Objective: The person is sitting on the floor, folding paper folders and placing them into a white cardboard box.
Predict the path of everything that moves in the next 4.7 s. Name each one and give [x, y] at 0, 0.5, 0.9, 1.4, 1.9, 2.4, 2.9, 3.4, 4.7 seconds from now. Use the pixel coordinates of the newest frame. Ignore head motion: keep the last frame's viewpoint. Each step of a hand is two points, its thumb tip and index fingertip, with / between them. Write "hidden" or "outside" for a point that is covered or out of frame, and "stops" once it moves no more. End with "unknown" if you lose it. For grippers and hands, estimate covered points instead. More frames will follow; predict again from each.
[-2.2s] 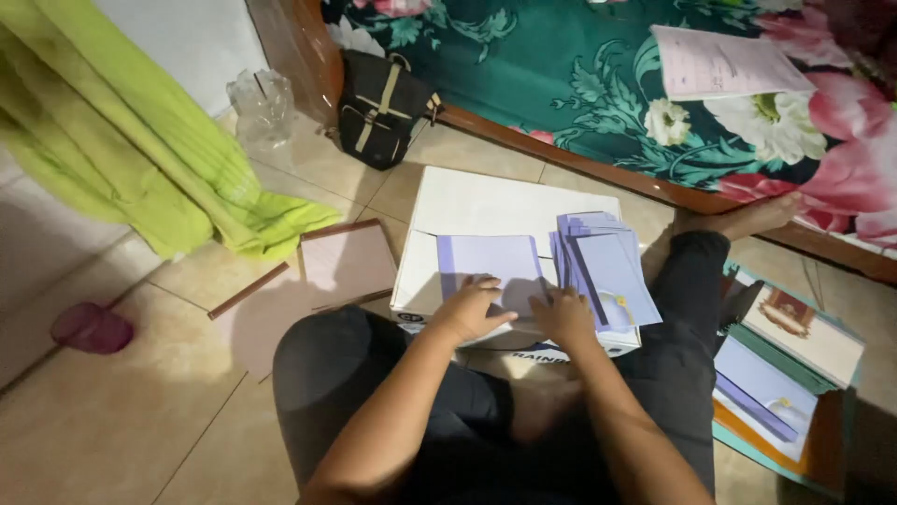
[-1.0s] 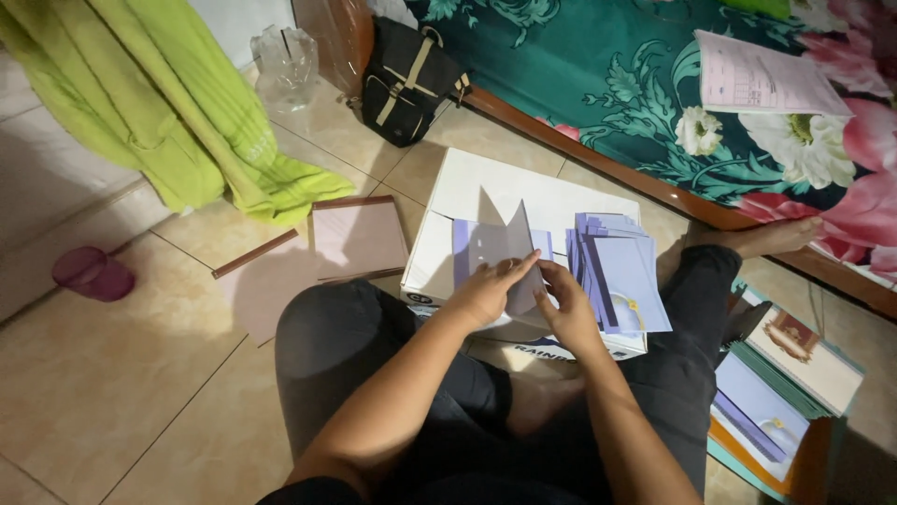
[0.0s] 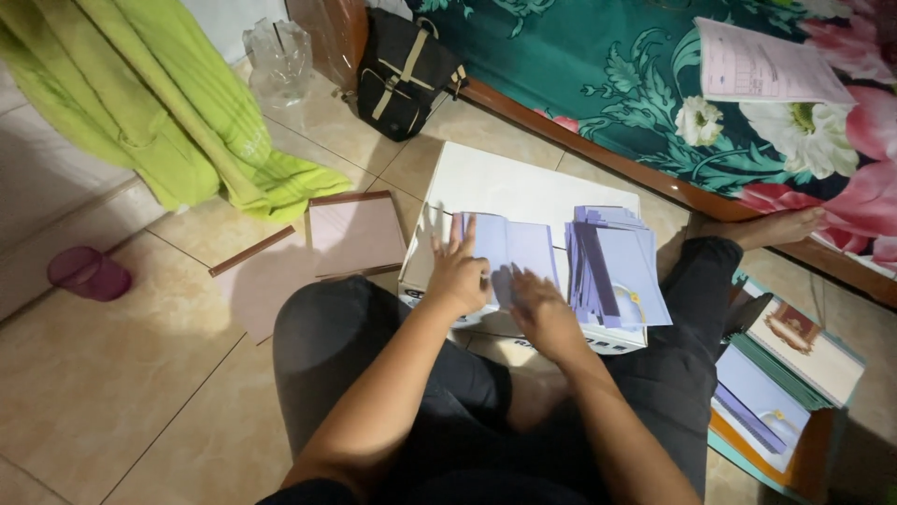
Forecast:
stack of folded lavender cards: [617, 268] [617, 268] [617, 268] [617, 268] [613, 272] [658, 261] [578, 265] [549, 250] [530, 257]
lavender folding card: [488, 260] [484, 256] [485, 258] [592, 249] [632, 271] [678, 269] [589, 271] [559, 254] hidden
left hand: [487, 283]/[485, 280] [485, 282]/[484, 257] [523, 316]/[523, 283] [607, 312]/[616, 300] [639, 273]/[600, 245] [658, 267]/[610, 232] [591, 263]/[565, 202] [546, 253]/[535, 247] [509, 265]/[503, 220]
right hand: [509, 308]/[509, 282] [497, 278]/[499, 247] [552, 316]/[549, 308] [608, 272]/[591, 278] [636, 283]/[641, 284] [665, 287]/[683, 265] [591, 281]/[624, 243] [562, 281]/[597, 253] [569, 287]/[586, 243]

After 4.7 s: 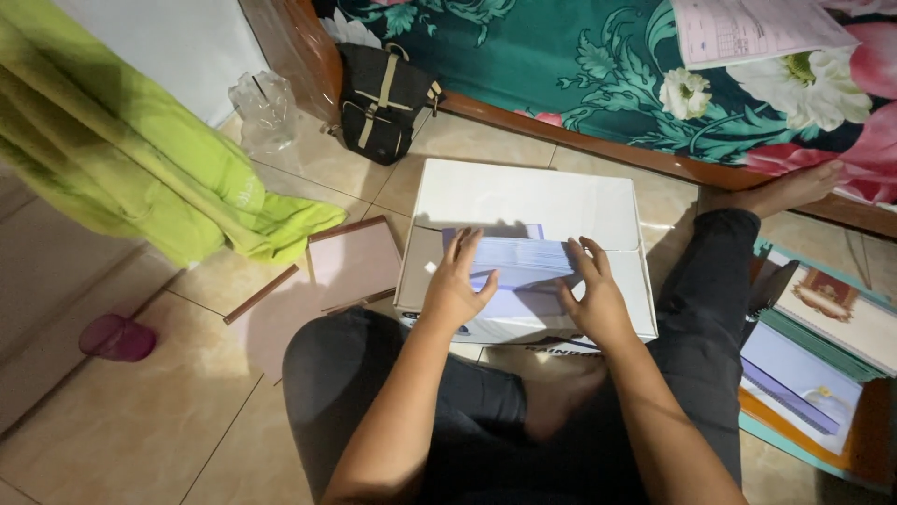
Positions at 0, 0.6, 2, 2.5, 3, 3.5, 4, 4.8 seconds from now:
stack of folded lavender cards: [521, 261] [529, 268] [639, 257] [851, 358] [801, 369] [838, 372] [810, 380] [810, 380]
lavender folding card: hidden hidden [647, 257] [859, 358] [805, 369] [841, 371] [814, 372] [814, 372]
left hand: [494, 275]/[480, 231] [507, 277]/[477, 243] [613, 268]/[591, 236] [797, 344]/[772, 323] [762, 354]/[748, 329] [813, 361]/[792, 324] [466, 282]/[446, 262] [467, 281]/[460, 268]
right hand: [559, 287]/[569, 241] [570, 288]/[579, 256] [686, 293]/[717, 252] outside [821, 392]/[849, 401] [853, 402]/outside [575, 306]/[576, 285] [538, 289]/[561, 274]

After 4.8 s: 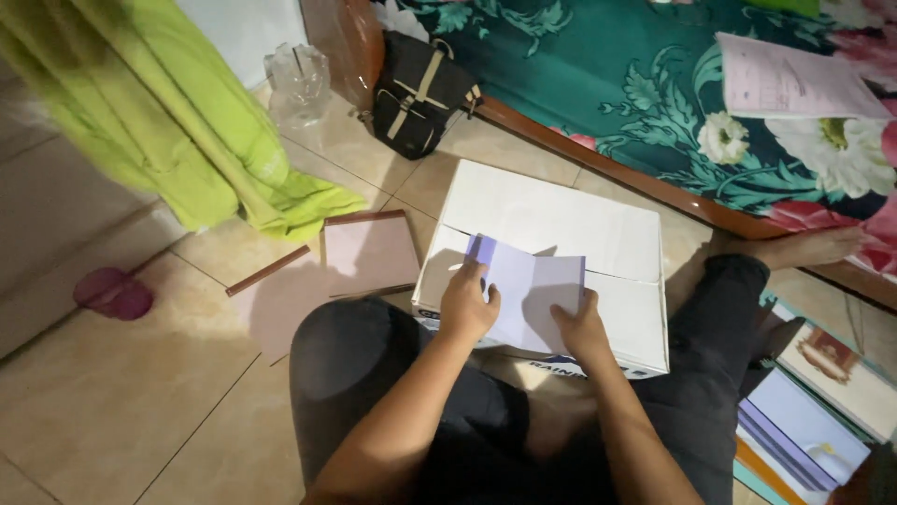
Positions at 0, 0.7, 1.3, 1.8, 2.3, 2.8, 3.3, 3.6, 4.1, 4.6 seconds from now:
stack of unfolded lavender sheets: [526, 295] [556, 266] [562, 277] [548, 296] [548, 288] [533, 296] stops
lavender folding card: hidden hidden hidden hidden [528, 288] [532, 287] [495, 290] [495, 296] [495, 292] [554, 266]
left hand: [492, 287]/[486, 274] [498, 269]/[482, 241] [510, 282]/[494, 258] [496, 292]/[480, 263] [548, 347]/[538, 309] [535, 328]/[529, 317] [506, 296]/[502, 273] [503, 300]/[501, 275] [505, 289]/[496, 251] [531, 299]/[517, 258]
right hand: [557, 306]/[579, 295] [579, 306]/[587, 286] [578, 307]/[586, 299] [569, 308]/[578, 289] [572, 300]/[582, 279] [572, 308]/[572, 288] [530, 326]/[517, 307] [510, 283]/[513, 253] [528, 314]/[543, 298] [596, 293]/[592, 289]

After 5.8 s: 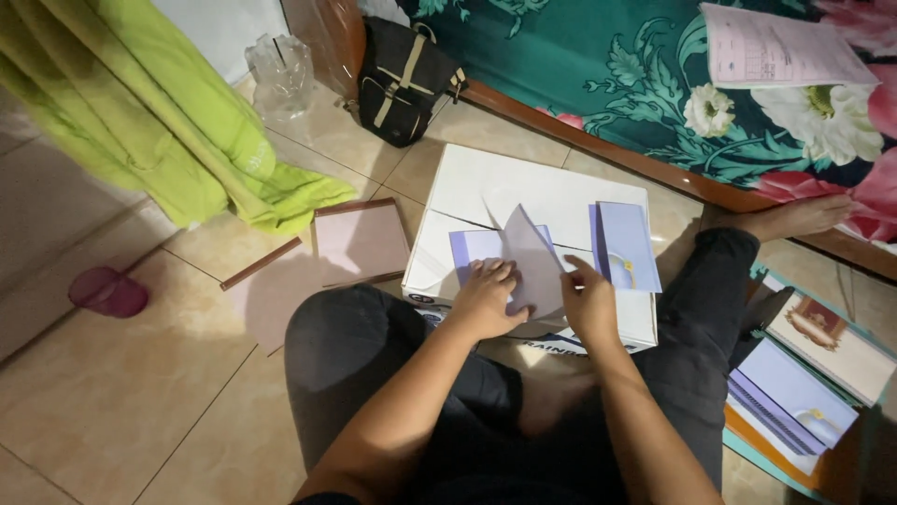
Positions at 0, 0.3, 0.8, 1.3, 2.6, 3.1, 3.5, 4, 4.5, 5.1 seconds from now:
lavender folding card: [521, 264] [487, 279] [483, 278] [483, 276] [622, 251] stops
lavender folding card: hidden hidden hidden hidden [515, 269] [517, 268] [489, 272] [482, 280] [483, 280] [494, 273]
left hand: [528, 311]/[516, 281] [500, 260]/[472, 223] [491, 279]/[488, 255] [496, 275]/[486, 237] [527, 304]/[517, 276] [523, 304]/[516, 277] [499, 258]/[473, 225] [490, 287]/[485, 258] [500, 281]/[490, 244] [539, 327]/[509, 275]
right hand: [565, 279]/[566, 260] [516, 313]/[507, 300] [493, 286]/[493, 254] [510, 295]/[524, 284] [564, 287]/[570, 275] [566, 286]/[562, 267] [530, 294]/[511, 289] [495, 266]/[494, 238] [504, 297]/[521, 277] [640, 298]/[623, 268]

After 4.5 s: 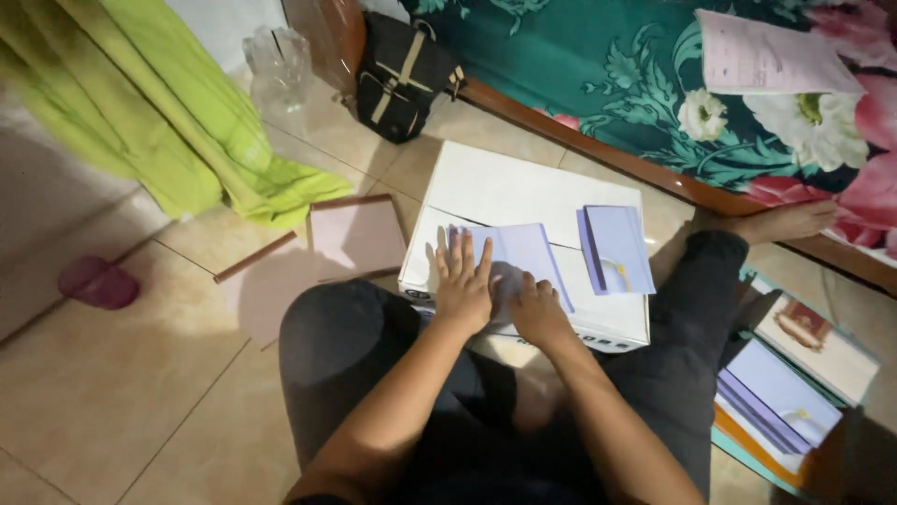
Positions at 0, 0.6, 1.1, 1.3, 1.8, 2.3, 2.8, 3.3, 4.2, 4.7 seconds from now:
lavender folding card: [479, 275] [491, 268] [582, 205] [636, 243] [624, 247] [624, 247] [624, 247] [624, 247] [624, 247] hidden
lavender folding card: hidden hidden hidden hidden [511, 260] [509, 258] [489, 264] [480, 273] [482, 271] [628, 249]
left hand: [497, 276]/[486, 239] [536, 321]/[506, 270] [598, 255]/[615, 210] [671, 296]/[650, 255] [540, 307]/[525, 268] [529, 296]/[510, 279] [488, 250]/[477, 221] [489, 276]/[484, 256] [512, 281]/[511, 263] [558, 296]/[560, 265]
right hand: [501, 292]/[518, 271] [636, 292]/[618, 262] [725, 283]/[715, 275] [693, 284]/[687, 280] [565, 286]/[581, 280] [555, 278]/[558, 265] [530, 288]/[506, 285] [492, 255]/[491, 229] [551, 296]/[546, 291] [638, 257]/[656, 254]

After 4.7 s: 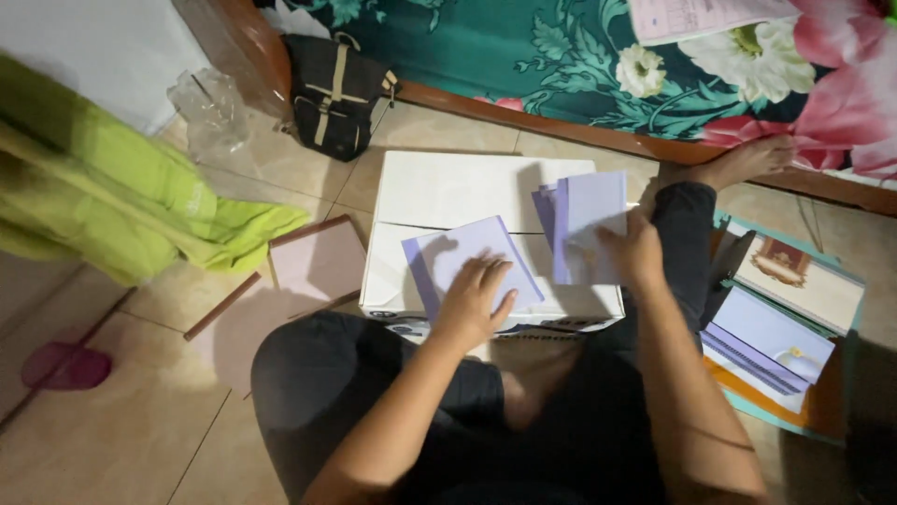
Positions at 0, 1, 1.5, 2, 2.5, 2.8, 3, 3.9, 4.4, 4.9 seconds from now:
lavender folding card: hidden [474, 268] [468, 263] [446, 271] [446, 263] [452, 254] [464, 253] [488, 250] [490, 253] [476, 280]
left hand: [517, 292]/[513, 261] [490, 301]/[480, 285] [473, 278]/[474, 289] [435, 256]/[414, 228] [433, 253]/[416, 243] [445, 254]/[446, 248] [451, 252]/[452, 250] [467, 256]/[467, 248] [468, 258]/[467, 248] [460, 275]/[462, 281]
right hand: [597, 235]/[616, 229] [532, 280]/[537, 254] [495, 299]/[494, 278] [472, 311]/[476, 291] [479, 303]/[479, 292] [489, 298]/[487, 281] [493, 288]/[497, 275] [518, 257]/[516, 237] [514, 258]/[515, 240] [498, 285]/[493, 268]

